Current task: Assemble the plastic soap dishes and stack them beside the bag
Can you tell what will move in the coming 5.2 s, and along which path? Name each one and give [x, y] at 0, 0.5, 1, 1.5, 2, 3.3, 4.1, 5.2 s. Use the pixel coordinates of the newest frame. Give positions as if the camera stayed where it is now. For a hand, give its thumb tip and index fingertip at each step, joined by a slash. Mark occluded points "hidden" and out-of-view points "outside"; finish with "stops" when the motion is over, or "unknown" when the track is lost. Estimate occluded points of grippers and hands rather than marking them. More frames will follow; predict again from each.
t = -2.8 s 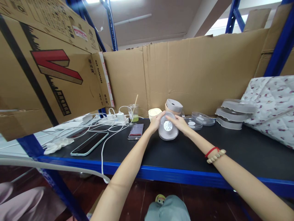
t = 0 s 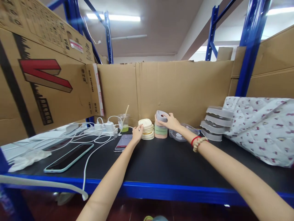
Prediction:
grey slotted soap dish tray: [162, 117] [164, 112] [150, 118] [161, 131] [161, 134] [150, 128] [153, 130] [155, 134]
cream soap dish insert: [145, 123] [147, 127] [153, 128] [162, 130] [161, 133] [151, 128] [152, 129] hidden
clear lid with round sticker: [177, 135] [177, 135] [177, 135] hidden hidden [177, 128] [154, 122] [156, 132]
left hand: [142, 127]/[144, 126] [140, 125]/[139, 120] unknown
right hand: [159, 122]/[161, 116] [161, 120]/[160, 116] [150, 131]/[151, 124] [165, 117]/[165, 118] [164, 119]/[166, 124] [173, 119]/[177, 122] [161, 121]/[159, 121] [150, 138]/[156, 122]

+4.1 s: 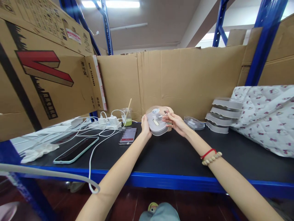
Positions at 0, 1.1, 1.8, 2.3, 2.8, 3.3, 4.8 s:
grey slotted soap dish tray: [157, 123] [160, 127] [163, 130] [164, 129] [165, 130] [158, 122] [155, 118]
cream soap dish insert: [156, 123] hidden hidden [164, 127] [165, 128] hidden hidden
clear lid with round sticker: [158, 115] [160, 125] [162, 130] [164, 131] [165, 132] [157, 122] [154, 117]
left hand: [146, 114]/[148, 114] [154, 110]/[155, 117] [163, 116]/[160, 117] [166, 120]/[163, 116] [166, 118]/[164, 118] [145, 110]/[148, 116] unknown
right hand: [165, 113]/[163, 113] [154, 131]/[160, 115] [161, 118]/[162, 117] [164, 117]/[166, 118] [165, 115]/[166, 118] [157, 128]/[160, 119] [155, 132]/[159, 111]

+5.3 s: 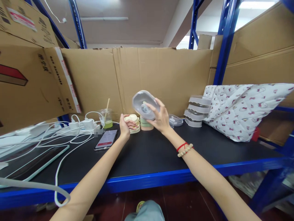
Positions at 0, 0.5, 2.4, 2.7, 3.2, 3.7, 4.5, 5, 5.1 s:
grey slotted soap dish tray: [146, 105] [196, 84] [201, 91] [201, 87] [155, 106] [153, 113] [159, 118] [157, 127] [161, 120]
cream soap dish insert: hidden hidden hidden hidden [154, 114] hidden hidden [155, 132] [159, 126]
clear lid with round sticker: [145, 106] [197, 82] [202, 89] [202, 85] [155, 103] [153, 111] [159, 118] [156, 121] [160, 115]
left hand: [122, 112]/[129, 116] [137, 117]/[139, 119] [140, 117]/[139, 122] [141, 115]/[139, 120] [139, 109]/[146, 112] [144, 117]/[144, 115] [150, 117]/[152, 122] [148, 123]/[154, 125] [147, 121]/[155, 125]
right hand: [145, 118]/[144, 104] [190, 94]/[199, 82] [199, 92]/[207, 89] [199, 90]/[205, 87] [160, 121]/[161, 108] [157, 121]/[155, 111] [162, 127]/[159, 117] [163, 142]/[155, 124] [169, 128]/[160, 119]

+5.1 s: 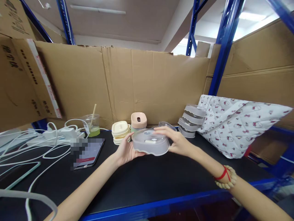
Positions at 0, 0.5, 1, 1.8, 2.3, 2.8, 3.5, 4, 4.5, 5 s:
grey slotted soap dish tray: [151, 143] [197, 103] stops
clear lid with round sticker: [150, 136] [197, 100] stops
pink slotted soap dish tray: [139, 119] [139, 119] [139, 119] [142, 115] [139, 135] [147, 147] [144, 151] [144, 149] [148, 143] [148, 141]
cream soap dish insert: [120, 128] [120, 128] [120, 128] [122, 131] [139, 143] [147, 146] [143, 149] [143, 147] [147, 142] [148, 140]
clear lid with round sticker: [168, 126] [168, 126] [168, 126] [168, 126] [168, 126] [168, 126] [168, 126] [166, 129] [159, 125] [150, 133]
left hand: [137, 134]/[146, 137] [137, 137]/[143, 142] [132, 133]/[134, 133] [114, 136]/[112, 132] [137, 134]/[138, 133] [147, 141]/[143, 138] [140, 137]/[143, 137] [137, 141]/[142, 139] [143, 144]/[143, 136] [144, 146]/[143, 133]
right hand: [160, 146]/[151, 135] [194, 105]/[199, 98] [176, 105]/[178, 97] [139, 125]/[139, 120] [138, 156]/[139, 145] [147, 136]/[149, 129] [153, 130]/[151, 131] [162, 135]/[164, 135] [165, 119]/[166, 124] [153, 131]/[155, 134]

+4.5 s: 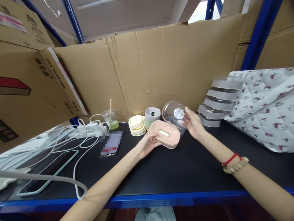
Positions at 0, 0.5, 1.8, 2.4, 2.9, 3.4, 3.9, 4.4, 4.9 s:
pink slotted soap dish tray: [164, 134] [164, 131] [163, 130] [197, 110] [197, 116] [192, 120] [192, 120] [195, 121] [194, 121]
clear lid with round sticker: [175, 114] [165, 124] [161, 127] [195, 109] [195, 114] [191, 118] [191, 118] [193, 114] [194, 119]
nested clear lids with stickers: [173, 127] [173, 127] [173, 127] [173, 127] [173, 127] [172, 134] stops
left hand: [159, 135]/[159, 127] [160, 137]/[158, 124] [150, 122]/[155, 122] [150, 128]/[152, 126] [152, 130]/[154, 129] [159, 135]/[158, 131] [160, 137]/[161, 135] stops
right hand: [182, 108]/[184, 113] [169, 121]/[171, 124] [164, 129]/[163, 122] [194, 111]/[202, 105] [188, 121]/[200, 112] [185, 121]/[190, 113] [181, 126]/[181, 119] [187, 118]/[188, 114] [189, 124]/[191, 118]

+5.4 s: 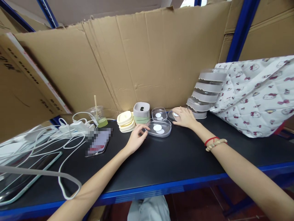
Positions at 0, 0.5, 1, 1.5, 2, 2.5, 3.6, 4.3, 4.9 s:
clear lid with round sticker: [176, 115] [179, 111] [181, 111] [179, 111] stops
right hand: [173, 123]/[172, 111] [174, 120]/[177, 110] [174, 113]/[178, 109] [175, 116]/[177, 109] [172, 115]/[176, 109] [173, 116]/[176, 112] [174, 117]/[174, 111] [174, 117]/[175, 109] [173, 115]/[175, 109]

